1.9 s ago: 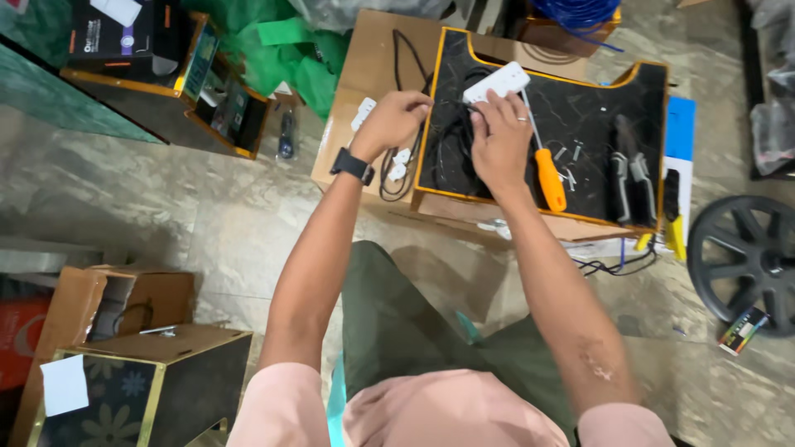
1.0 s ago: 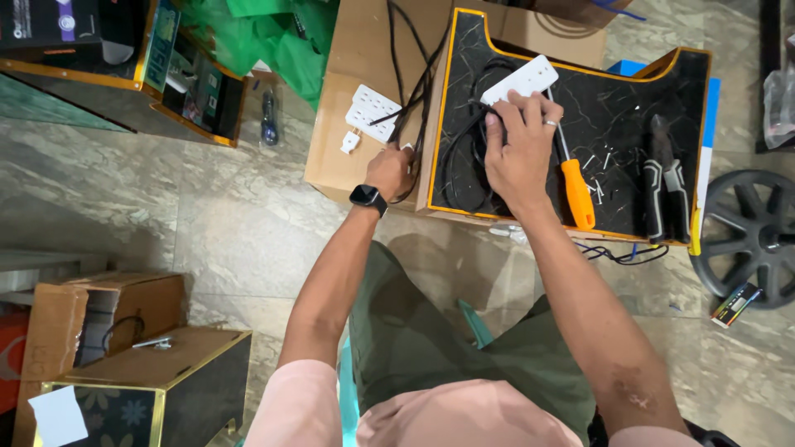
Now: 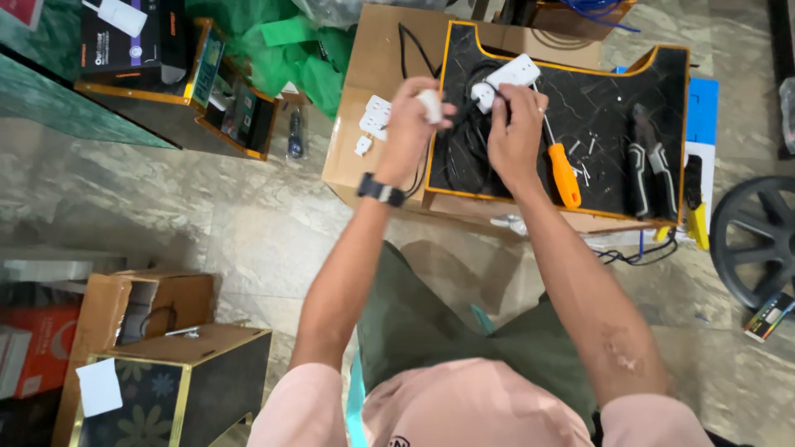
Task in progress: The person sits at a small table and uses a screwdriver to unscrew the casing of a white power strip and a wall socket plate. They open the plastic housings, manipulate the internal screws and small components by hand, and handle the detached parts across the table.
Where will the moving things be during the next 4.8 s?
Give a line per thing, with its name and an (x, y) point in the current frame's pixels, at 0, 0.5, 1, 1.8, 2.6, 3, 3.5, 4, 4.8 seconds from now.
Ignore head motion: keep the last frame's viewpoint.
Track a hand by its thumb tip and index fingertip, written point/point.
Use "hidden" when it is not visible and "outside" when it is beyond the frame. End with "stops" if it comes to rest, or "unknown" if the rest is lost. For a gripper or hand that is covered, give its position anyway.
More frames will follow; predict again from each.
white power strip: (506, 81) (528, 83) stops
black power strip cord: (462, 139) (507, 140) (463, 129) (476, 126) stops
white plug body: (430, 107) (492, 120) (508, 125) (538, 136) (539, 144) (542, 141) (546, 137) stops
black and grey pliers: (647, 156) (647, 156) (644, 148) (614, 133) (591, 124) (585, 144) (612, 142) (605, 139) (591, 138)
left hand: (422, 106)/(433, 87) (514, 111)/(515, 106) (523, 127)/(538, 108) (565, 137)/(571, 132) (563, 140)/(560, 136) (539, 106)/(536, 114) (580, 138)/(580, 127) (569, 131)/(569, 121) (573, 133)/(570, 123)
right hand: (499, 101)/(500, 90) (520, 133)/(522, 122) (610, 181)/(651, 166) (594, 157)/(591, 149) (570, 146)/(566, 145) (566, 165)/(560, 160) (589, 196)/(585, 154) (579, 199)/(590, 132) (569, 193)/(595, 117)

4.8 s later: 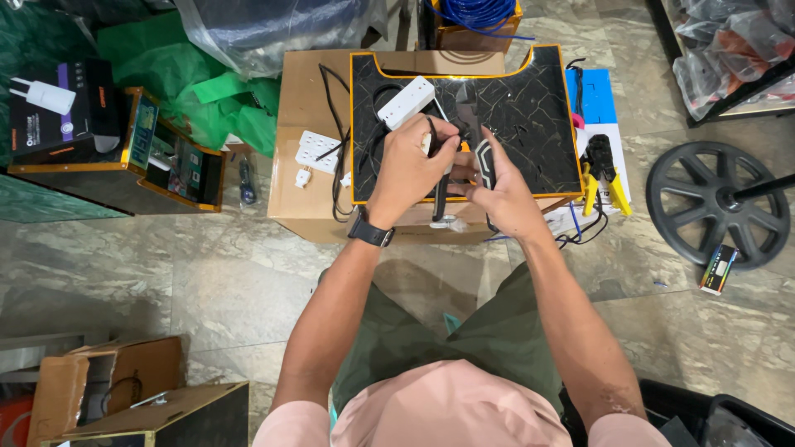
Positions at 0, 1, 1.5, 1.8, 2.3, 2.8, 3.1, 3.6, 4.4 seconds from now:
white plug body: (426, 143) (427, 146) (427, 147) (432, 156) (429, 136) (440, 139) (440, 143) (441, 148) (442, 153)
black and grey pliers: (471, 142) (474, 148) (509, 121) (508, 121) (497, 134) (499, 137) (496, 142) (492, 146) (468, 142)
left hand: (455, 139)/(451, 131) (452, 161)/(435, 157) (447, 149)/(445, 137) (435, 127)/(451, 144) (458, 124)/(452, 121) (464, 128)/(459, 123) (464, 130)/(455, 127) (472, 152)/(457, 137) (473, 162)/(451, 163)
right hand: (471, 193)/(479, 123) (468, 196)/(468, 177) (478, 165)/(473, 138) (483, 166)/(479, 132) (485, 181)/(497, 110) (480, 181)/(496, 110) (472, 184)/(485, 114) (473, 181)/(477, 125) (481, 200)/(464, 159)

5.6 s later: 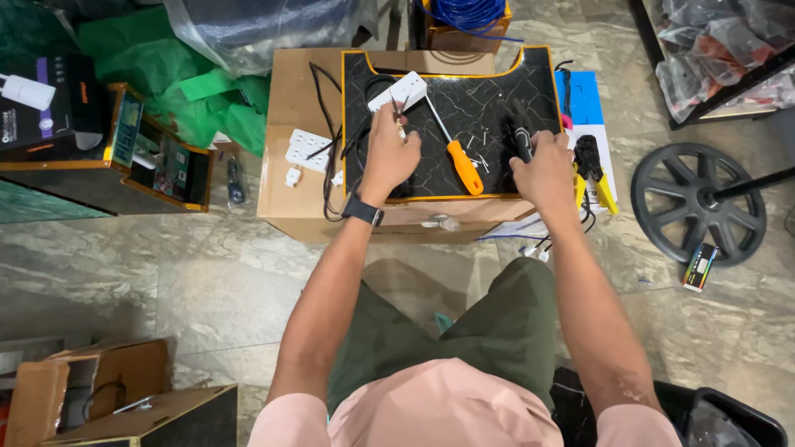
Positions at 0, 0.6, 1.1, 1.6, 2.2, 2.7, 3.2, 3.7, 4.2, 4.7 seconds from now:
white plug body: (401, 127) (391, 121) (413, 130) (439, 134) (445, 138) stops
orange-handled screwdriver: (455, 147) (455, 147) (465, 125) (517, 90) (484, 95) (464, 89) (436, 73) (458, 83) (461, 76) (451, 76)
left hand: (413, 132)/(400, 105) (398, 127)/(383, 100) (402, 122)/(407, 106) (434, 147)/(442, 120) (439, 150)/(443, 127) (440, 149)/(449, 131) (429, 155)/(447, 132) (436, 149)/(446, 131) stops
right hand: (514, 164)/(535, 142) (470, 166)/(488, 151) (481, 139)/(497, 127) (561, 70)/(583, 53) (525, 78)/(551, 51) (487, 73)/(526, 26) (462, 47)/(462, 28) (447, 100)/(452, 81) (448, 110)/(451, 88) (449, 108)/(450, 91)

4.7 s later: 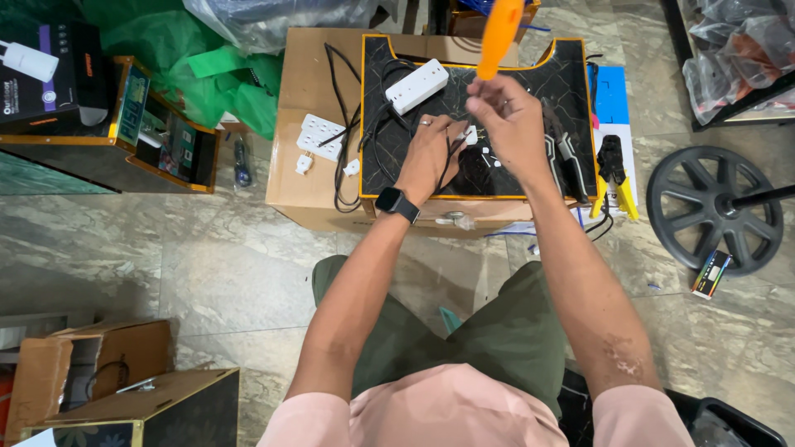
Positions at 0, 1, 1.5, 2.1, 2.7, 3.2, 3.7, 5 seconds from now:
orange-handled screwdriver: (487, 71) (504, 70) (534, 64) (524, 89) (516, 105) stops
left hand: (456, 146)/(466, 123) (462, 147)/(469, 126) (466, 149)/(467, 122) (453, 134)/(460, 121) (443, 129)/(450, 111) (446, 126)/(450, 119) (445, 130)/(450, 128) (447, 139)/(457, 120)
right hand: (475, 102)/(478, 84) (481, 101)/(483, 74) (491, 90)/(496, 78) (513, 121)/(520, 116) (470, 150)/(455, 124) (462, 146)/(454, 127) (458, 142)/(465, 122) (477, 128)/(480, 100)

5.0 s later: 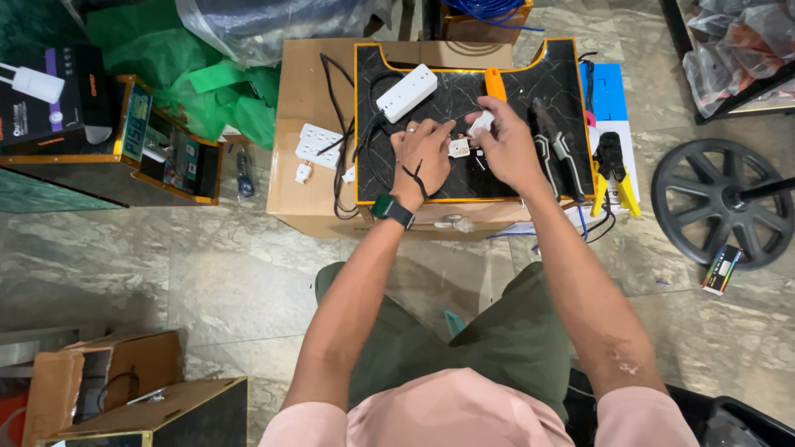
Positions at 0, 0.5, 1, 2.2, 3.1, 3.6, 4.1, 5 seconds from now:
orange-handled screwdriver: (498, 97) (498, 97) (498, 97) (512, 88) (500, 49) (512, 47) (533, 36) (525, 34)
left hand: (445, 143)/(454, 125) (456, 152)/(462, 138) (462, 159)/(465, 144) (457, 139)/(458, 136) stops
right hand: (475, 131)/(476, 103) (484, 125)/(478, 108) (478, 145)/(477, 146) (517, 103)/(518, 104) (512, 65)/(511, 66) (506, 69)/(512, 69) (507, 64)/(513, 65) (496, 69)/(508, 71)

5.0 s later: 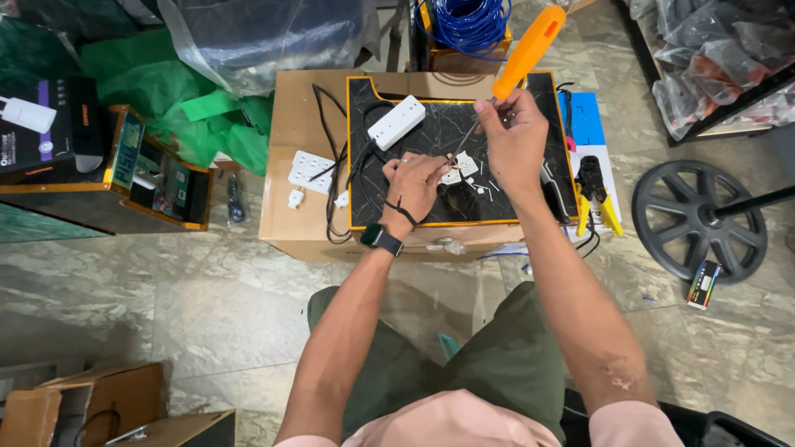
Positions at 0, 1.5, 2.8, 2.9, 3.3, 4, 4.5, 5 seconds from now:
orange-handled screwdriver: (502, 91) (509, 64) (527, 118) (528, 119) (523, 119) (544, 128) (554, 121) (527, 96)
left hand: (446, 169)/(447, 167) (435, 161)/(440, 161) (436, 174)/(438, 164) (433, 171)/(437, 160) (423, 158)/(441, 148) (434, 156)/(436, 148) (439, 159)/(439, 149) (441, 158)/(441, 147)
right hand: (480, 103)/(490, 105) (479, 108)/(484, 80) (509, 145)/(508, 130) (509, 146)/(509, 131) (505, 141)/(503, 130) (507, 137)/(514, 133) (513, 130)/(523, 124) (487, 119)/(500, 109)

